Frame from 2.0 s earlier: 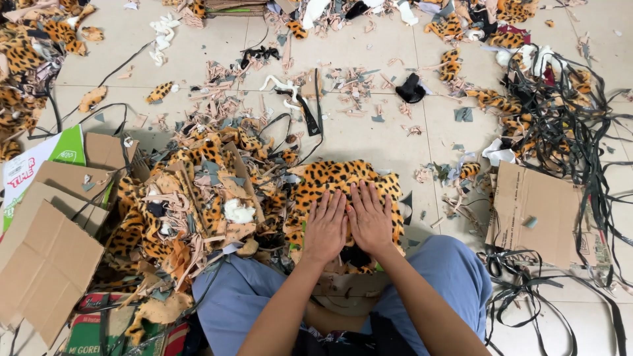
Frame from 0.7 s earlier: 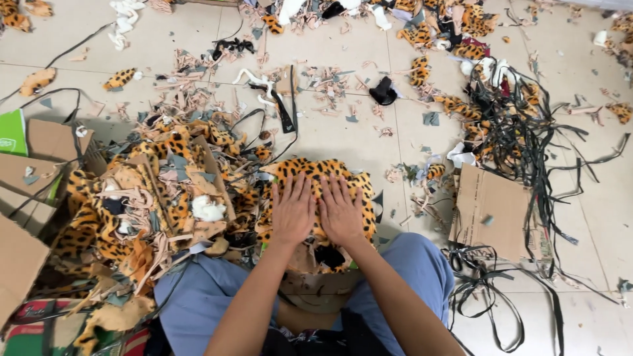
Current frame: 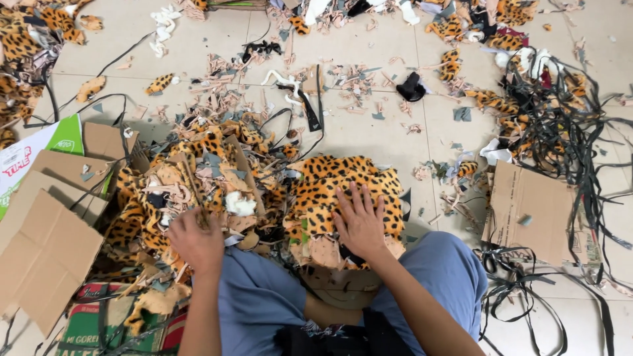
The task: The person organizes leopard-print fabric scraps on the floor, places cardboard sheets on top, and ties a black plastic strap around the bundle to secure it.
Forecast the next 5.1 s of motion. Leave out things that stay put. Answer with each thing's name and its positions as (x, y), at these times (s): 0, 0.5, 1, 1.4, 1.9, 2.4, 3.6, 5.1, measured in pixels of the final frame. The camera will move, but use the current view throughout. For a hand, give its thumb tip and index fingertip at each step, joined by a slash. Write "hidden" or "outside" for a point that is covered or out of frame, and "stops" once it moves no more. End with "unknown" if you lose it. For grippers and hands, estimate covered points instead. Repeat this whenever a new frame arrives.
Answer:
leopard-print fabric piece: (193, 193) (187, 200) (203, 228) (264, 206) (288, 238) (349, 241) (342, 231) (348, 238)
left hand: (212, 217)/(199, 210) (200, 230)/(194, 233) (168, 216)/(165, 210) (230, 221)/(234, 212) (279, 235)/(279, 226) (321, 229)/(318, 225) (243, 221)/(240, 214) (342, 210)/(342, 190)
right hand: (332, 214)/(336, 188) (321, 221)/(322, 196) (294, 243)/(284, 224) (282, 220)/(279, 223) (316, 248)/(313, 237) (383, 228)/(382, 221) (378, 216)/(383, 203) (347, 207)/(349, 188)

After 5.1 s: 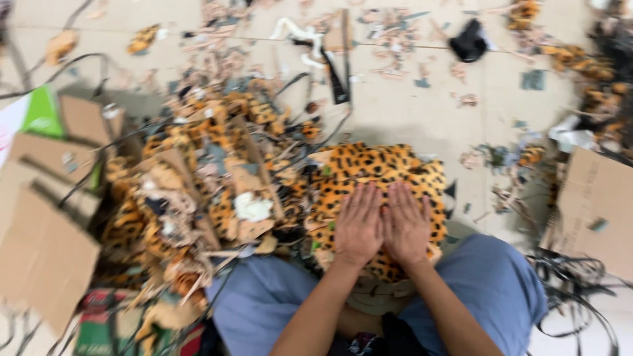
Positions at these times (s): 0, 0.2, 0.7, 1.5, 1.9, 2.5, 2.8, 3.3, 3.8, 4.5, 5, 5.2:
left hand: (380, 212)/(381, 189) (382, 210)/(382, 187) (220, 223)/(219, 209) (215, 287)/(223, 285) (174, 272)/(169, 272) (334, 222)/(314, 211) (344, 219)/(324, 211) (300, 207)/(303, 206) (328, 219)/(330, 206) (395, 200)/(382, 173) (506, 212)/(515, 209) (529, 224)/(530, 220)
right hand: (385, 206)/(389, 185) (388, 205)/(393, 183) (386, 216)/(393, 191) (299, 283)/(293, 279) (365, 206)/(378, 177) (370, 205)/(386, 176) (376, 206)/(391, 179) (388, 204)/(404, 179) (385, 210)/(401, 180) (447, 210)/(463, 187) (548, 230)/(554, 229) (527, 242)/(528, 248)

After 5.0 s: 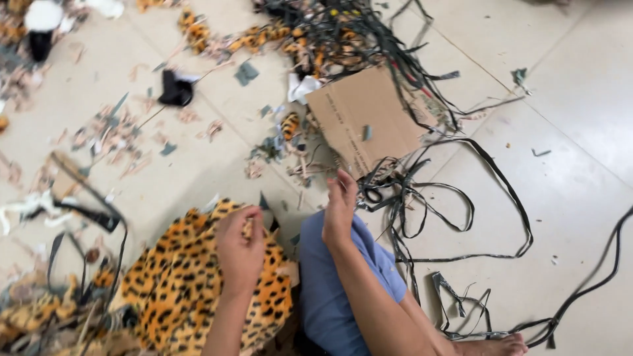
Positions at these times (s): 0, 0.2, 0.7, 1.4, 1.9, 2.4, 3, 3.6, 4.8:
brown cardboard sheet with printed line: (364, 121) (364, 121) (357, 114) outside outside (196, 327) (191, 317) (178, 324) (176, 328)
left hand: (262, 216)/(262, 211) (323, 184)/(323, 179) (337, 148)/(334, 148) outside outside outside/(134, 350) (151, 349)/(132, 339) outside/(129, 355) (156, 333)/(140, 329)
right hand: (333, 179)/(341, 171) (352, 186)/(361, 186) (363, 158)/(364, 170) (305, 222)/(294, 212) (239, 337)/(243, 293) (222, 296)/(249, 252) (203, 286)/(246, 239) (216, 282)/(249, 224) (176, 317)/(160, 287)

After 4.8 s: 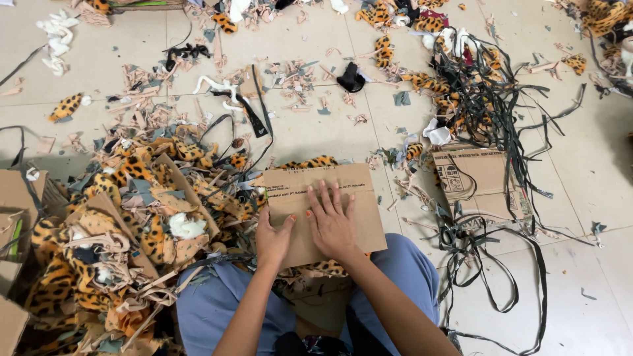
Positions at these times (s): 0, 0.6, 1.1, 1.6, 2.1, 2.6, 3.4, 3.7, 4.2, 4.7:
black plastic strap: hidden hidden (261, 269) (197, 259) (214, 260) (184, 254) (301, 294) (266, 247) (319, 222) (314, 147)
left hand: (292, 213)/(268, 206) (288, 217)/(267, 210) (247, 247)/(240, 240) (195, 266)/(193, 252) (190, 251)/(199, 252) (61, 222)/(61, 237) (291, 300)/(295, 312) (121, 228)/(134, 240) (301, 217)/(308, 218) (274, 153)/(276, 149)
right hand: (309, 212)/(309, 187) (302, 216)/(305, 192) (304, 212)/(306, 189) (306, 212)/(308, 188) (234, 276)/(212, 249) (281, 290)/(276, 295) (326, 321)/(329, 329) (426, 283)/(405, 290) (315, 234)/(308, 218) (356, 145)/(352, 139)

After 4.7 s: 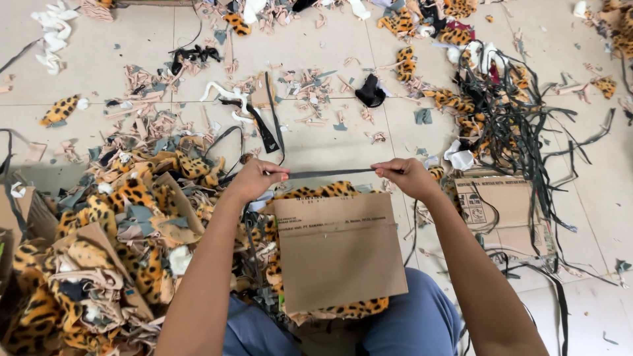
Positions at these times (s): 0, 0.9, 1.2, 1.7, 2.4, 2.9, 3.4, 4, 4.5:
stack of leopard-print fabric scraps: (331, 309) (331, 309) (312, 213) (303, 227) (297, 232) (300, 228) (320, 200) (316, 206) (316, 205)
brown cardboard sheet with printed line: (339, 251) (339, 251) (338, 267) (333, 281) (330, 285) (330, 283) (338, 261) (343, 270) (333, 265)
black plastic strap: (331, 172) (317, 192) (311, 206) (306, 210) (264, 241) hidden hidden hidden (392, 226)
left hand: (287, 177)/(289, 172) (282, 198)/(280, 201) (281, 214)/(278, 219) (278, 230)/(278, 230) (261, 252)/(262, 252) (254, 268)/(255, 278) (266, 216)/(269, 219) (284, 248)/(284, 251) (271, 279)/(268, 292)
right hand: (378, 173)/(373, 166) (358, 200)/(356, 193) (356, 207)/(351, 203) (341, 204)/(338, 206) (333, 214)/(329, 209) (340, 207)/(335, 204) (361, 205)/(357, 198) (361, 219)/(360, 212) (377, 242)/(378, 234)

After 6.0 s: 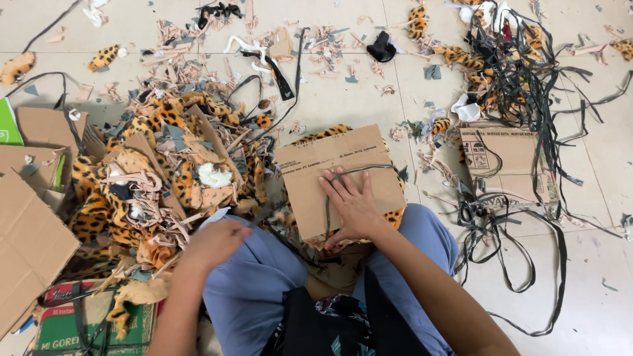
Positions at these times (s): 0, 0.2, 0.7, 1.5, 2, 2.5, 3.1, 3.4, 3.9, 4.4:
stack of leopard-print fabric scraps: (341, 242) (341, 242) (341, 242) (342, 236) (339, 226) (338, 212) (357, 213) (355, 215) (334, 219) (332, 223)
brown cardboard sheet with printed line: (339, 182) (340, 184) (333, 183) (331, 184) (341, 172) (344, 160) (353, 166) (357, 167) (336, 169) (336, 170)
black plastic strap: (341, 174) (340, 173) (373, 194) (426, 161) (421, 157) (427, 163) (454, 156) (454, 156) (454, 156) (426, 169)
left hand: (248, 226)/(246, 237) (238, 242)/(244, 251) (271, 209)/(274, 209) (292, 222)/(296, 224) (301, 220)/(308, 229) (282, 204)/(273, 201) (315, 182)/(311, 183) (318, 162)/(292, 166) (314, 154)/(283, 155) (262, 182)/(259, 172)
right hand: (324, 251)/(320, 179) (324, 249)/(320, 179) (377, 176)/(367, 180) (352, 247)/(335, 188) (355, 235)/(340, 175) (353, 220)/(342, 164) (393, 159)/(405, 152) (392, 146)/(409, 141) (360, 157)/(376, 158) (386, 189)/(385, 175)

